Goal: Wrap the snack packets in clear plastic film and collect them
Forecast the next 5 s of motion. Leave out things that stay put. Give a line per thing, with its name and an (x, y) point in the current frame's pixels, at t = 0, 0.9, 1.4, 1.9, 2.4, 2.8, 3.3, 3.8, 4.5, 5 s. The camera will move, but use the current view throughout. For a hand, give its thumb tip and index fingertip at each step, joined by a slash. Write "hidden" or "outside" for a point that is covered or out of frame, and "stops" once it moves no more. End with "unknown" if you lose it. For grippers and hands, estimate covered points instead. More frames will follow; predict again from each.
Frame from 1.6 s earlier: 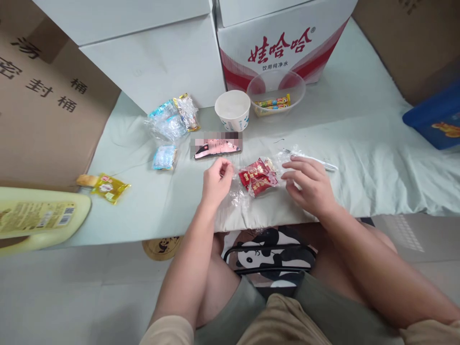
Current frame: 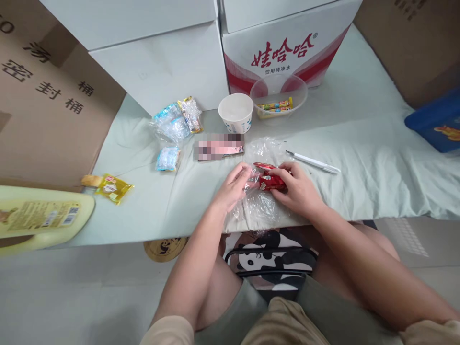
red snack packets: (270, 177) (316, 144) (275, 93) stops
clear plastic film: (260, 192) (263, 188) (261, 188) (259, 192) (262, 189) (258, 200) (266, 197) (252, 191) (267, 227) (264, 182)
left hand: (253, 166)/(251, 175) (231, 162)/(232, 167) (239, 164)/(239, 172) (218, 175)/(218, 169) (245, 198)/(246, 180) (225, 193)/(224, 196) (233, 173)/(226, 173) (221, 166)/(227, 158) (247, 184)/(245, 162) (256, 176)/(254, 176)
right hand: (273, 187)/(267, 172) (318, 147)/(303, 144) (281, 112)/(278, 111) (267, 209)/(259, 195) (287, 190)/(279, 177) (295, 193)/(294, 197) (297, 203)/(292, 190) (281, 202)/(281, 200) (272, 205)/(267, 203) (276, 179)/(272, 175)

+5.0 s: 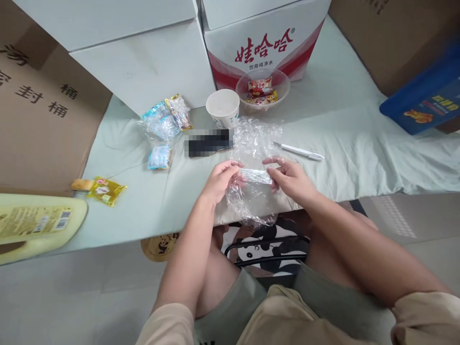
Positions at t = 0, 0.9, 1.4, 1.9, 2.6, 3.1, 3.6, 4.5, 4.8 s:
clear plastic film: (253, 172) (257, 187) (256, 167) (256, 183) (256, 170) (240, 128) hidden hidden hidden
yellow snack packets: (178, 111) (178, 111) (178, 111) (178, 111) (178, 111) (178, 111) (178, 111) (180, 116) (199, 128)
clear plastic film: (178, 111) (178, 111) (178, 111) (178, 111) (178, 111) (178, 111) (178, 111) (180, 116) (199, 128)
left hand: (245, 167)/(244, 168) (240, 178)/(237, 181) (247, 170)/(246, 165) (236, 173)/(237, 177) (255, 171)/(253, 173) (232, 167)/(234, 170) (228, 169)/(228, 174) (230, 172)/(232, 175) (229, 163)/(234, 169)
right hand: (263, 169)/(261, 166) (277, 170)/(276, 171) (265, 171)/(267, 161) (276, 168)/(276, 169) (264, 170)/(266, 166) (242, 128)/(258, 130) (213, 122)/(213, 113) (189, 125)/(186, 111) unknown

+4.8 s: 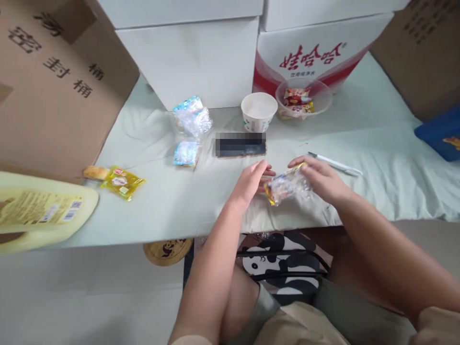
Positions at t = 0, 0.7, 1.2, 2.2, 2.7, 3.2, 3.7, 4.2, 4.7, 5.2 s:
yellow snack packets: (246, 125) (284, 157) (277, 162) (274, 166) (273, 165) (272, 169) (270, 163) (283, 162) (284, 161) (262, 150)
clear plastic film: (246, 125) (285, 156) (277, 161) (274, 165) (274, 165) (273, 168) (271, 162) (283, 161) (285, 161) (262, 149)
white utility knife: (336, 164) (328, 157) hidden hidden hidden hidden (366, 179) (334, 160) stops
left hand: (272, 166)/(273, 173) (289, 162)/(266, 143) (282, 164)/(261, 144) (279, 167)/(259, 151) (277, 168)/(259, 154) (274, 175)/(261, 151) (274, 169)/(256, 147) (286, 167)/(269, 147) (290, 164)/(271, 146) (268, 154)/(243, 144)

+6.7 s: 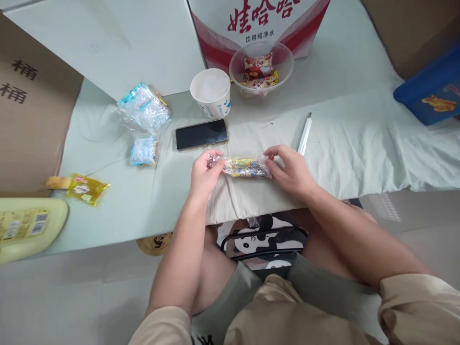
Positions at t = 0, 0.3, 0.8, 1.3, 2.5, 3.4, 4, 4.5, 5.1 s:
yellow snack packets: (245, 168) (247, 155) (250, 159) (252, 163) (249, 173) (240, 179) (293, 125) (256, 76) (256, 76)
clear plastic film: (243, 168) (251, 156) (249, 161) (252, 167) (258, 175) (237, 199) (246, 185) (234, 185) (235, 183)
left hand: (225, 159)/(222, 156) (217, 162)/(217, 158) (225, 169)/(226, 158) (224, 167)/(226, 170) (230, 188)/(231, 178) (231, 193)/(215, 150) (216, 170)/(210, 141) (217, 162)/(217, 151) (195, 162)/(189, 157)
right hand: (269, 160)/(263, 157) (293, 151)/(284, 145) (286, 158)/(274, 155) (278, 165)/(271, 167) (264, 191)/(253, 181) (253, 192)/(241, 171) (275, 133)/(271, 121) (252, 182)/(245, 179) (281, 177)/(267, 165)

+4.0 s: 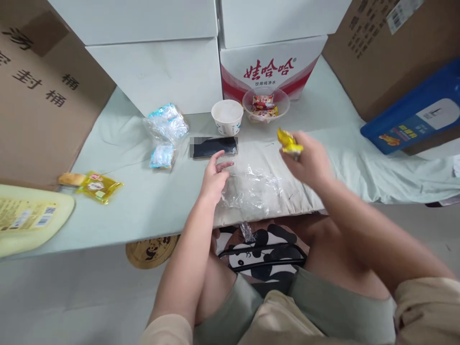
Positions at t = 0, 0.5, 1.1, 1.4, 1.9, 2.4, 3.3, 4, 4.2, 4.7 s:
yellow snack packets: (290, 144) (262, 107) stops
clear plastic film: (252, 190) (242, 189) (242, 188) (245, 186) (242, 189) (241, 186) (251, 181) (251, 181) (249, 183) (256, 196)
left hand: (227, 175)/(223, 151) (229, 169)/(228, 160) (207, 168)/(202, 163) (215, 176)/(215, 169) (218, 157)/(212, 164) (204, 154)/(194, 156) (230, 190)/(229, 177) (217, 162)/(214, 163) (217, 166)/(215, 167) (225, 168)/(221, 167)
right hand: (279, 146)/(275, 138) (258, 186)/(252, 185) (282, 185)/(269, 174) (284, 183)/(266, 178) (281, 188)/(262, 185) (285, 183)/(271, 178) (273, 178)/(266, 173) (281, 177)/(276, 163) (287, 173)/(284, 165) (259, 192)/(261, 193)

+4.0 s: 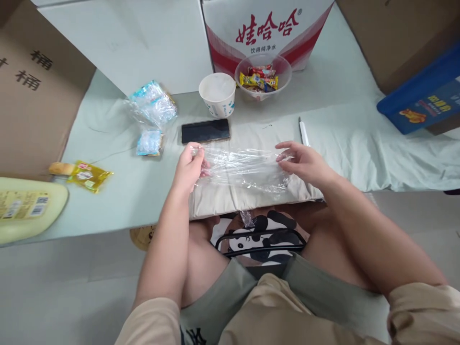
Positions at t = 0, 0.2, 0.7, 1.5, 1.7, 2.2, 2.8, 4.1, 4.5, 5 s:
clear plastic film: (243, 169) (242, 171) (247, 185) (241, 170) (245, 179) (252, 165) (253, 184) (251, 166) (250, 147) (232, 155)
left hand: (206, 149)/(203, 150) (207, 153)/(204, 154) (213, 155)/(209, 155) (225, 148)/(215, 148) (238, 157)/(235, 161) (232, 152)/(234, 150) (230, 154)/(241, 158) (223, 161)/(226, 161) (221, 158)/(213, 147) (234, 159)/(233, 165)
right hand: (275, 164)/(272, 148) (283, 160)/(280, 151) (251, 182)/(253, 182) (248, 159)/(250, 160) (250, 156)/(249, 156) (264, 159)/(257, 159) (273, 166)/(265, 169) (269, 154)/(262, 156) (259, 152)/(267, 144) (232, 159)/(243, 147)

